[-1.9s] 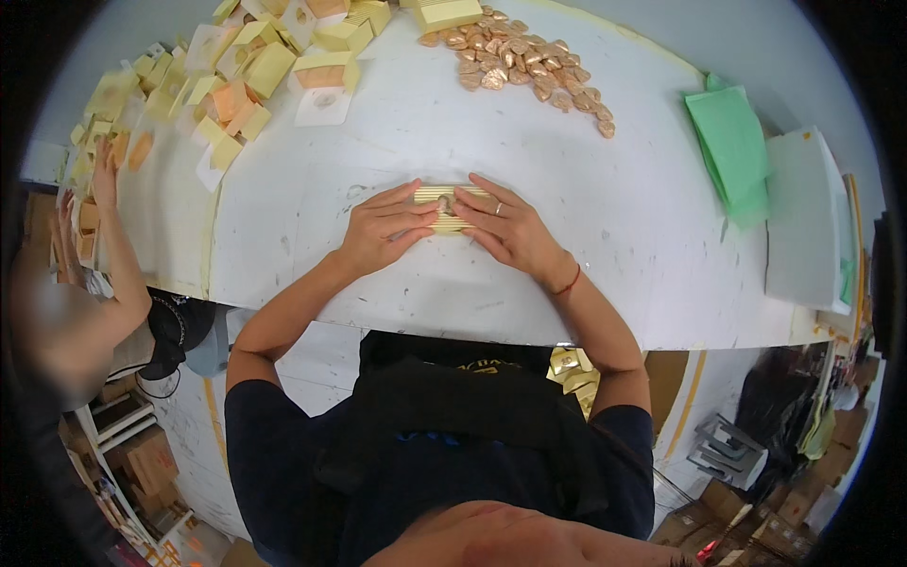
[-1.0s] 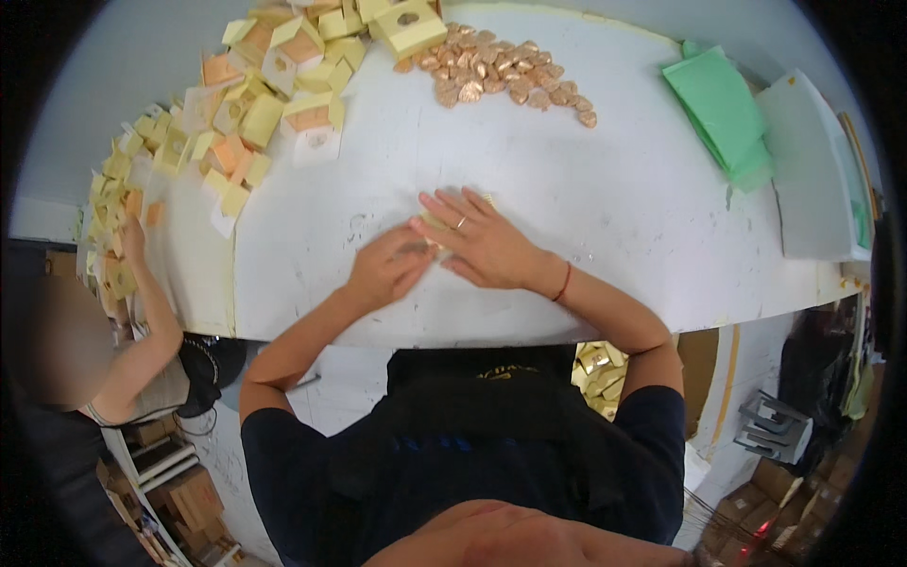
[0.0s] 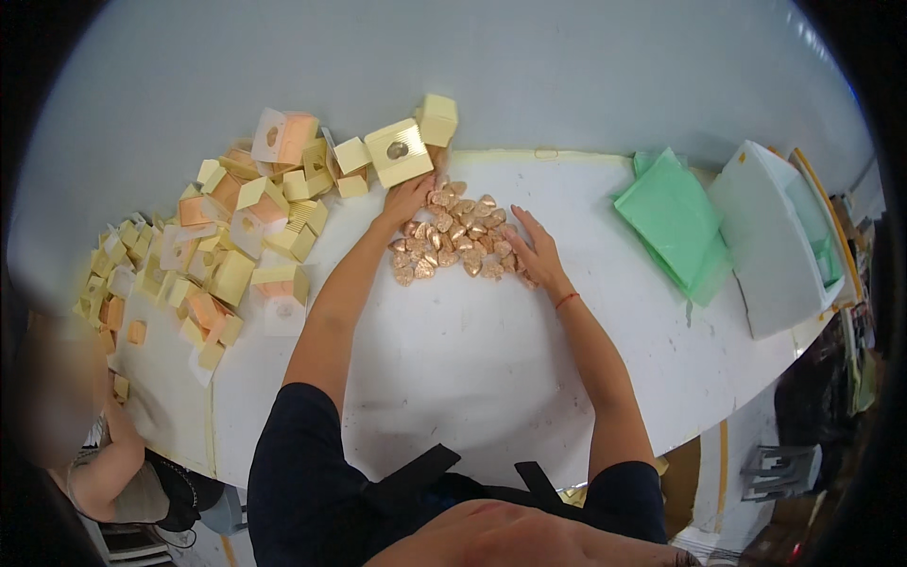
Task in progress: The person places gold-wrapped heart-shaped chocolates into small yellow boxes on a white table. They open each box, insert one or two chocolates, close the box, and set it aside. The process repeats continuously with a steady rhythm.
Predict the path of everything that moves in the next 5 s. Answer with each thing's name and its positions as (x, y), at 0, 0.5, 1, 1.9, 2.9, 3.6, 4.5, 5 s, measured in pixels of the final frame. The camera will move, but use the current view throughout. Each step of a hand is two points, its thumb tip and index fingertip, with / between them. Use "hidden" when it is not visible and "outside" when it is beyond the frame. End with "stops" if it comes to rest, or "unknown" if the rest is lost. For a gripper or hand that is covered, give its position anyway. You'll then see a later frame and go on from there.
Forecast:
yellow ribbed gift box: (279, 285) (279, 285) (321, 305) (411, 446) (425, 448) (428, 450) (427, 452) (431, 460)
pile of gold heart chocolates: (459, 238) (491, 291) stops
gold heart chocolate: hidden hidden hidden (495, 370) (486, 416) (438, 447) (439, 452) hidden
left hand: (430, 179)/(431, 172) (465, 245)/(468, 232) (304, 282)/(296, 269) (434, 461)/(377, 415) (415, 451)/(391, 424) (416, 447)/(398, 437) (385, 459)/(376, 431) (416, 451)/(420, 440)
right hand: (506, 233)/(513, 209) (535, 248)/(528, 237) (544, 330)/(539, 306) (413, 446)/(406, 440) (495, 419)/(487, 400) (468, 460)/(439, 446) (476, 434)/(462, 414) (446, 480)/(421, 460)

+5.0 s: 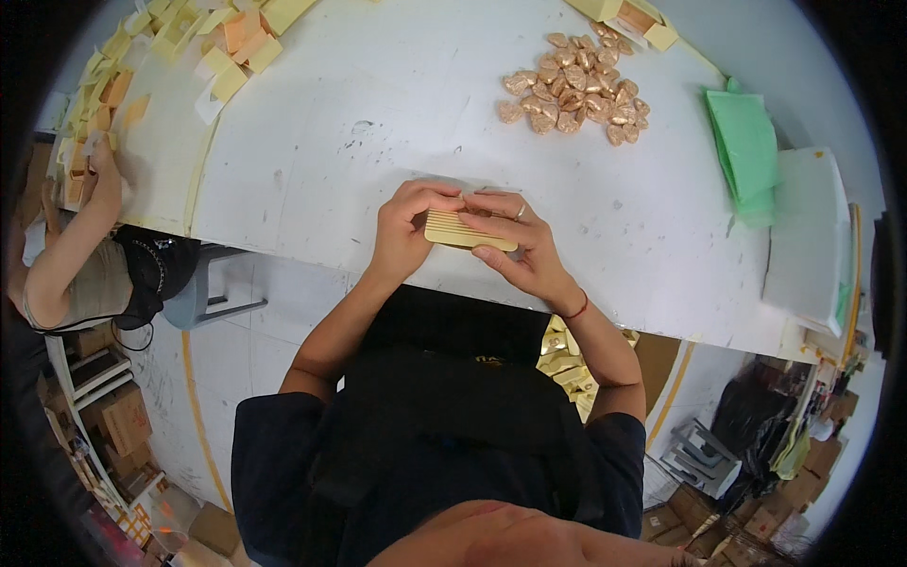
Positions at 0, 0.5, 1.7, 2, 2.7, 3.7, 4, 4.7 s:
yellow ribbed gift box: hidden hidden outside outside (445, 100) (433, 171) (441, 176) (448, 181)
gold heart chocolate: hidden hidden hidden (554, 122) (482, 108) (415, 175) (423, 182) (429, 183)
gold heart chocolate: hidden hidden hidden hidden hidden (516, 109) (467, 175) (461, 173)
left hand: (446, 218)/(460, 203) (434, 251)/(442, 239) (572, 6)/outside (470, 11)/outside (425, 72)/(420, 74) (424, 184)/(402, 140) (434, 201)/(408, 149) (432, 211)/(407, 152)
right hand: (476, 259)/(463, 218) (479, 258)/(463, 228) (616, 246)/(627, 211) (555, 135)/(556, 113) (490, 120)/(490, 107) (516, 122)/(510, 106) (475, 178)/(474, 160) (478, 175)/(480, 150)

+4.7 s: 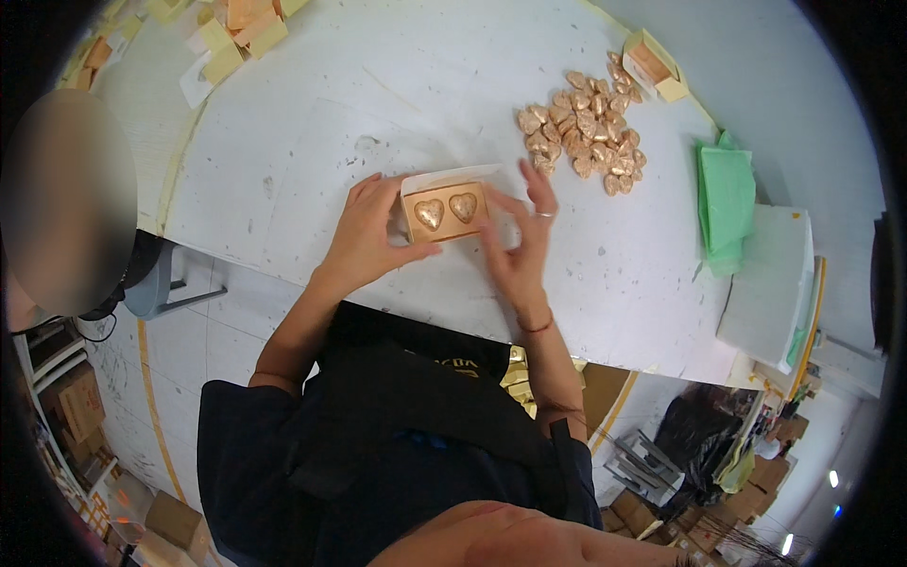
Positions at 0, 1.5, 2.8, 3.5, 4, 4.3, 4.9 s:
yellow ribbed gift box: (446, 210) (445, 229) hidden hidden hidden hidden hidden
yellow ribbed gift box: (670, 85) (670, 85) (657, 66) (572, 41) (439, 209) (437, 212) (448, 220)
gold heart chocolate: (463, 207) (457, 226) hidden hidden hidden hidden hidden
gold heart chocolate: hidden hidden hidden hidden (532, 165) (460, 248) (428, 222)
left hand: (429, 241)/(411, 176) (403, 259)/(410, 252) (436, 129)/(448, 123) (494, 122)/(457, 36) (433, 205)/(437, 163) (422, 256)/(397, 164) (429, 256)/(408, 168)
right hand: (482, 213)/(489, 190) (475, 263)/(465, 243) (652, 66)/(668, 69) (584, 91)/(601, 58) (534, 177)/(539, 164) (476, 257)/(466, 238) (475, 224)/(466, 208)

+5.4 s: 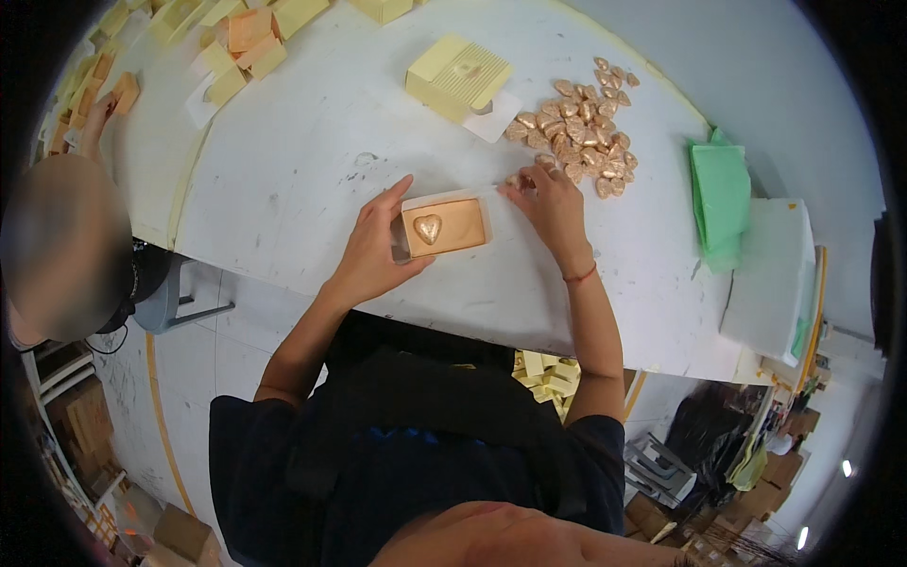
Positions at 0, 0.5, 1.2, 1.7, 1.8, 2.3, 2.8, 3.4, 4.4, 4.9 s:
yellow ribbed gift box: (445, 225) (444, 225) (444, 230) (444, 243) (445, 245) (435, 238) (439, 237) hidden hidden hidden
yellow ribbed gift box: (459, 85) (459, 85) (459, 85) (459, 85) (459, 85) (459, 85) (459, 85) (459, 85) (445, 198) (506, 217)
yellow ribbed gift box: (458, 74) (458, 74) (458, 74) (458, 74) (458, 74) (458, 74) (458, 74) (458, 74) (406, 207) (352, 125)
gold heart chocolate: (522, 180) (511, 223) (459, 228) hidden hidden hidden (447, 235) hidden hidden hidden
gold heart chocolate: hidden hidden hidden hidden hidden hidden hidden hidden (477, 224) (536, 212)
left hand: (427, 262)/(404, 180) (428, 261)/(404, 181) (424, 267)/(404, 180) (420, 239)/(447, 217) (416, 240)/(445, 217) (410, 267)/(422, 256) (401, 277)/(407, 266) (440, 106)/(500, 46) (426, 253)/(400, 155) (373, 214)/(306, 105)
right hand: (515, 189)/(521, 172) (503, 229)/(521, 209) (482, 232)/(486, 202) (458, 266)/(447, 236) (455, 268)/(446, 237) (460, 267)/(449, 249) (469, 265)/(465, 251) (542, 271)/(543, 250) (483, 243)/(493, 207) (536, 231)/(541, 205)

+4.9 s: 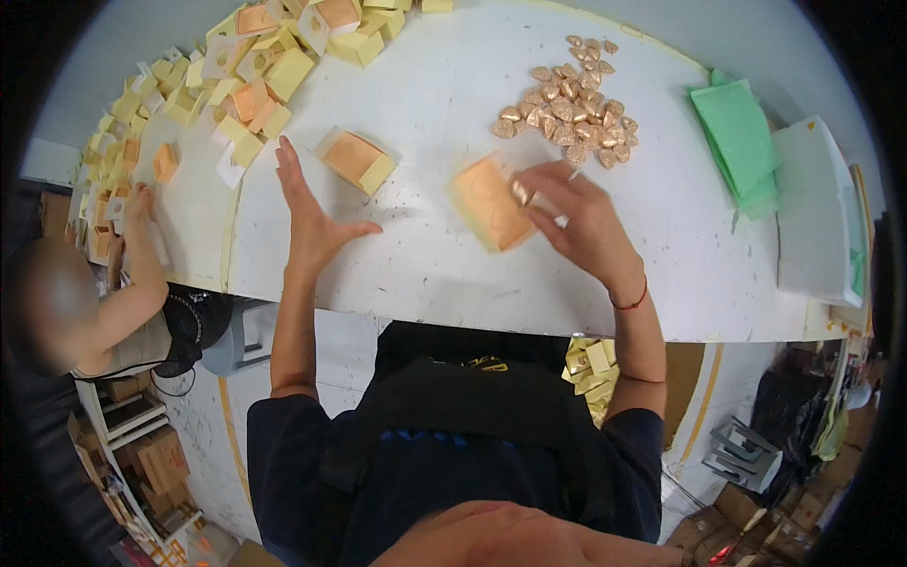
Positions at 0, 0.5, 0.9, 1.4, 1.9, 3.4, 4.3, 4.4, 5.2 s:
yellow ribbed gift box: (492, 203) (474, 248) (474, 248) (473, 248) (478, 250) (470, 256) (475, 253) (477, 255) hidden
gold heart chocolate: (522, 191) (458, 250) (457, 250) (456, 250) (459, 250) hidden (468, 249) (470, 251) hidden
gold heart chocolate: hidden (567, 153) (567, 153) (558, 196) (482, 243) hidden (483, 246) (485, 248) hidden
left hand: (389, 232)/(306, 152) (477, 278)/(440, 210) (471, 280)/(435, 214) (464, 281)/(426, 216) (466, 283)/(430, 213) (450, 283)/(457, 263) (444, 283)/(452, 270) (443, 283)/(452, 269) (341, 168)/(319, 145)
right hand: (528, 210)/(523, 184) (479, 266)/(465, 245) (492, 263)/(482, 251) (552, 198)/(557, 187) (502, 251)/(491, 236) (488, 284)/(474, 260) (504, 288)/(492, 267) (506, 288)/(494, 267) (519, 144)/(514, 120)

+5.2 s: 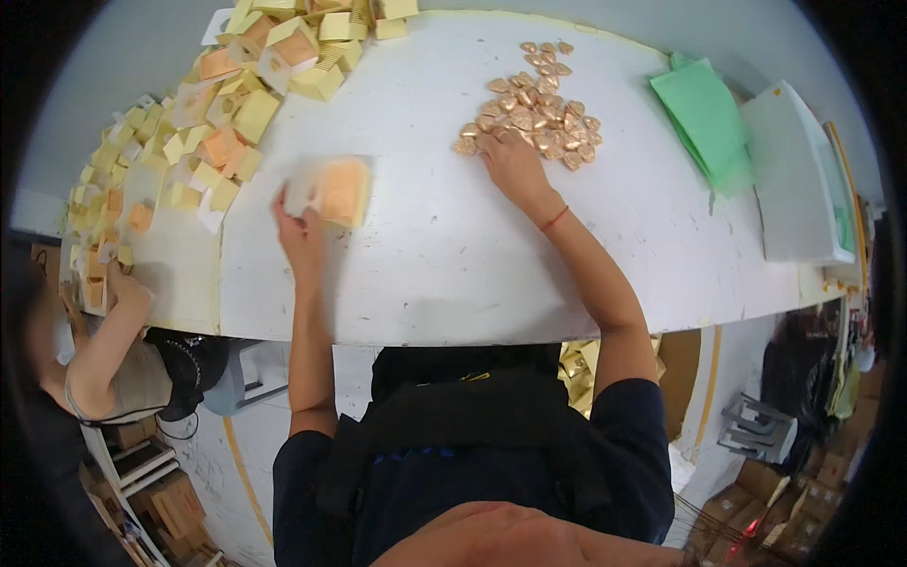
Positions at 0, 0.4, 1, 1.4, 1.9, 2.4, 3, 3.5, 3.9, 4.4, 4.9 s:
yellow ribbed gift box: (340, 191) (434, 231) (441, 234) (445, 239) (447, 245) (460, 254) (456, 255) (455, 255) (492, 280) hidden hidden
yellow ribbed gift box: hidden hidden hidden hidden hidden hidden hidden hidden hidden (293, 58) (429, 224)
gold heart chocolate: (485, 142) (415, 234) (423, 243) (424, 246) (427, 250) hidden hidden (445, 256) hidden hidden hidden
gold heart chocolate: hidden (463, 150) (464, 146) (468, 229) (450, 240) hidden hidden (455, 252) hidden hidden hidden
gold heart chocolate: hidden hidden hidden hidden hidden hidden hidden hidden hidden (530, 147) (440, 211)
left hand: (316, 202)/(293, 181) (399, 220)/(408, 212) (402, 226)/(412, 214) (408, 231)/(417, 217) (412, 229)/(423, 216) (432, 255)/(451, 234) (434, 293)/(439, 264) (431, 290)/(427, 288) (390, 191)/(390, 179) (320, 83)/(302, 80) (404, 210)/(416, 199)
right hand: (488, 160)/(480, 137) (421, 235)/(414, 227) (477, 143)/(466, 131) (477, 240)/(478, 226) (463, 240)/(459, 217) (470, 267)/(447, 239) (471, 279)/(449, 261) (489, 279)/(469, 265) (508, 312)/(478, 275) (526, 163)/(527, 140) (444, 210)/(445, 206)

